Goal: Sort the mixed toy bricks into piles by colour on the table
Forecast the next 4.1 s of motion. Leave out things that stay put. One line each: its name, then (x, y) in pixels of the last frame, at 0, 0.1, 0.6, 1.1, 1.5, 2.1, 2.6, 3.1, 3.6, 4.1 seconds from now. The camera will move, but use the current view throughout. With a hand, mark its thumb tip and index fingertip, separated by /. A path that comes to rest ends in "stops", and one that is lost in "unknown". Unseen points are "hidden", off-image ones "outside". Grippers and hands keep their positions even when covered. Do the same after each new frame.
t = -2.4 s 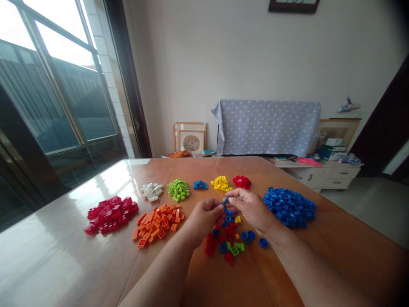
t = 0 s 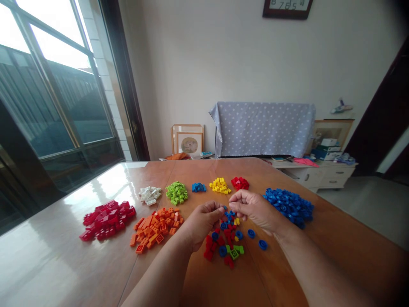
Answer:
long dark teal piece: hidden hidden hidden hidden hidden (223, 212) (220, 215) (220, 216) (220, 215) (207, 207)
short dark teal piece: (226, 209) (227, 209) (226, 207) (224, 207) (217, 203) (208, 199) (208, 202) (205, 201) stops
left hand: (228, 209)/(225, 215) (229, 210)/(226, 216) (227, 209)/(225, 215) (226, 209)/(224, 213) (225, 207)/(221, 211) (210, 201)/(210, 205) (212, 206)/(212, 206) (210, 204)/(208, 204) stops
right hand: (231, 206)/(232, 205) (231, 204)/(231, 202) (230, 205)/(228, 204) (227, 205)/(227, 205) (224, 204)/(223, 204) (219, 213)/(218, 214) (219, 217)/(220, 217) (220, 220)/(220, 217) (219, 217)/(222, 216) (233, 202)/(230, 202)

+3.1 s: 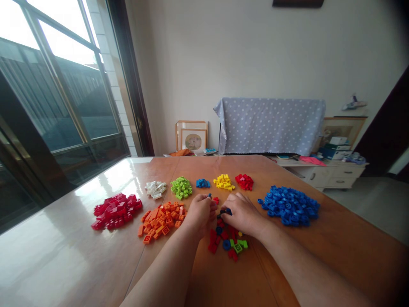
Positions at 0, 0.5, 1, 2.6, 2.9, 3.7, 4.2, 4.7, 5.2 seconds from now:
long dark teal piece: (224, 211) (224, 210) (212, 202) (205, 201) (212, 205) hidden hidden hidden hidden
short dark teal piece: (210, 196) (209, 196) (211, 195) (204, 191) (216, 193) (229, 201) (228, 201) (229, 203) (227, 198)
left hand: (215, 199)/(213, 199) (212, 199)/(212, 198) (213, 198)/(214, 196) (206, 193)/(209, 191) (218, 194)/(218, 198) (231, 203)/(228, 209) (232, 202)/(227, 208) (233, 206)/(229, 210) (228, 200)/(225, 207)
right hand: (225, 215)/(224, 212) (224, 212)/(226, 211) (238, 198)/(234, 198) (237, 203)/(237, 208) (237, 197)/(236, 201) (233, 198)/(231, 203) (232, 199)/(230, 203) (233, 202)/(231, 205) (234, 195)/(228, 196)

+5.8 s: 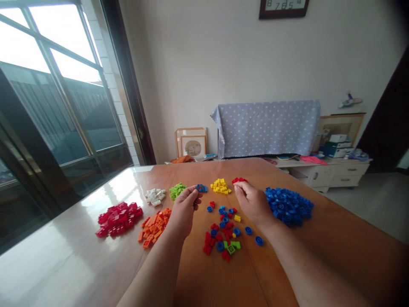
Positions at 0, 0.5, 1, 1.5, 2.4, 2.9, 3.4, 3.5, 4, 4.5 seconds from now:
long dark teal piece: hidden (184, 184) (146, 211) (94, 250) (88, 268) (88, 268) (95, 261) (98, 261) (99, 259) (104, 250)
left hand: (199, 191)/(200, 190) (187, 185)/(187, 184) (149, 214)/(153, 210) (91, 256)/(99, 249) (63, 264)/(73, 257) (34, 258)/(67, 246) (92, 266)/(85, 253) (93, 267)/(88, 253) (88, 269)/(89, 252) (92, 253)/(89, 246)
right hand: (238, 189)/(234, 190) (239, 190)/(235, 191) (238, 194)/(235, 192) (239, 194)/(236, 192) (238, 195)/(236, 192) (236, 197)/(235, 195) (236, 197)/(235, 194) (236, 197)/(235, 193) (237, 195)/(235, 193) (239, 192)/(237, 193)

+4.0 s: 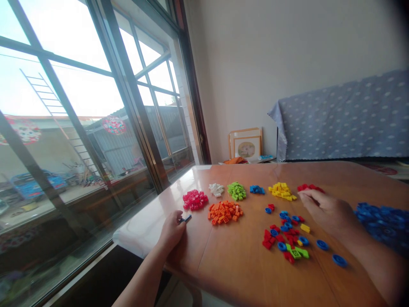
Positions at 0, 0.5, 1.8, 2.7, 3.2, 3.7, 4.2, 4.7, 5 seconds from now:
small blue brick: hidden hidden hidden hidden hidden (294, 215) (301, 213) (308, 210) (330, 213)
left hand: (184, 222)/(183, 213) (187, 213)/(184, 208) (275, 200)/(271, 206) (276, 205)/(275, 209) (271, 201)/(271, 205) (272, 202)/(271, 206) (272, 201)/(271, 205) stops
right hand: (304, 199)/(302, 197) (308, 195)/(305, 197) (291, 212)/(291, 214) (287, 216)/(286, 215) (303, 207)/(300, 207) (298, 216)/(294, 214) (303, 213)/(298, 207) (311, 210)/(310, 211) (337, 214)/(336, 218)

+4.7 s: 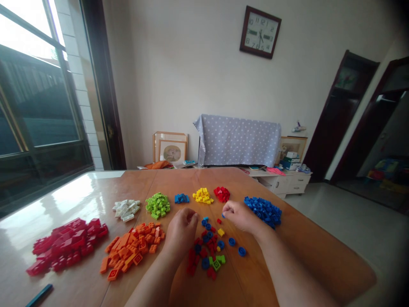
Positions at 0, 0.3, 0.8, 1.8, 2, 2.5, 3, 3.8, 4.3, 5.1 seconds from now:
yellow brick: (221, 232) (221, 232) (221, 232) (218, 233) (219, 232) hidden hidden (203, 192) hidden hidden
small blue brick: (224, 216) (236, 214) hidden hidden hidden hidden hidden hidden hidden hidden
left hand: (197, 215)/(196, 218) (196, 214)/(195, 218) (196, 214)/(195, 218) (199, 221)/(199, 224) (200, 222)/(200, 225) (198, 218)/(197, 221) (195, 217)/(196, 221) stops
right hand: (225, 215)/(225, 216) (239, 213)/(239, 217) (236, 214)/(233, 214) (221, 234)/(219, 232) (221, 230)/(218, 229) (222, 231)/(220, 232) (223, 225)/(221, 225) (206, 194)/(203, 193) (218, 198)/(215, 199) (232, 216)/(231, 217)

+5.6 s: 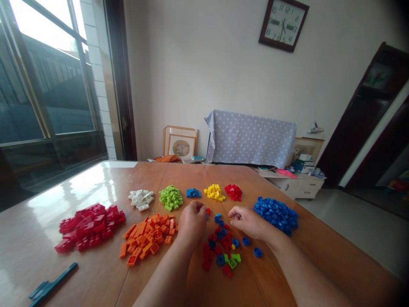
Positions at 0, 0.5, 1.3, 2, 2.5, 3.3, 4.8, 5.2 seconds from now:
round blue brick: (258, 252) (258, 252) (258, 252) (258, 252) (258, 252) (258, 252) (260, 219) hidden
small red brick: hidden (226, 222) (238, 193) (244, 201) (244, 201) (242, 195) hidden hidden
right hand: (233, 223)/(231, 220) (231, 227)/(227, 226) (240, 198)/(239, 199) (244, 194)/(242, 195) (248, 212)/(249, 215) (245, 197)/(242, 195) (262, 219)/(260, 218) (254, 232)/(253, 234)

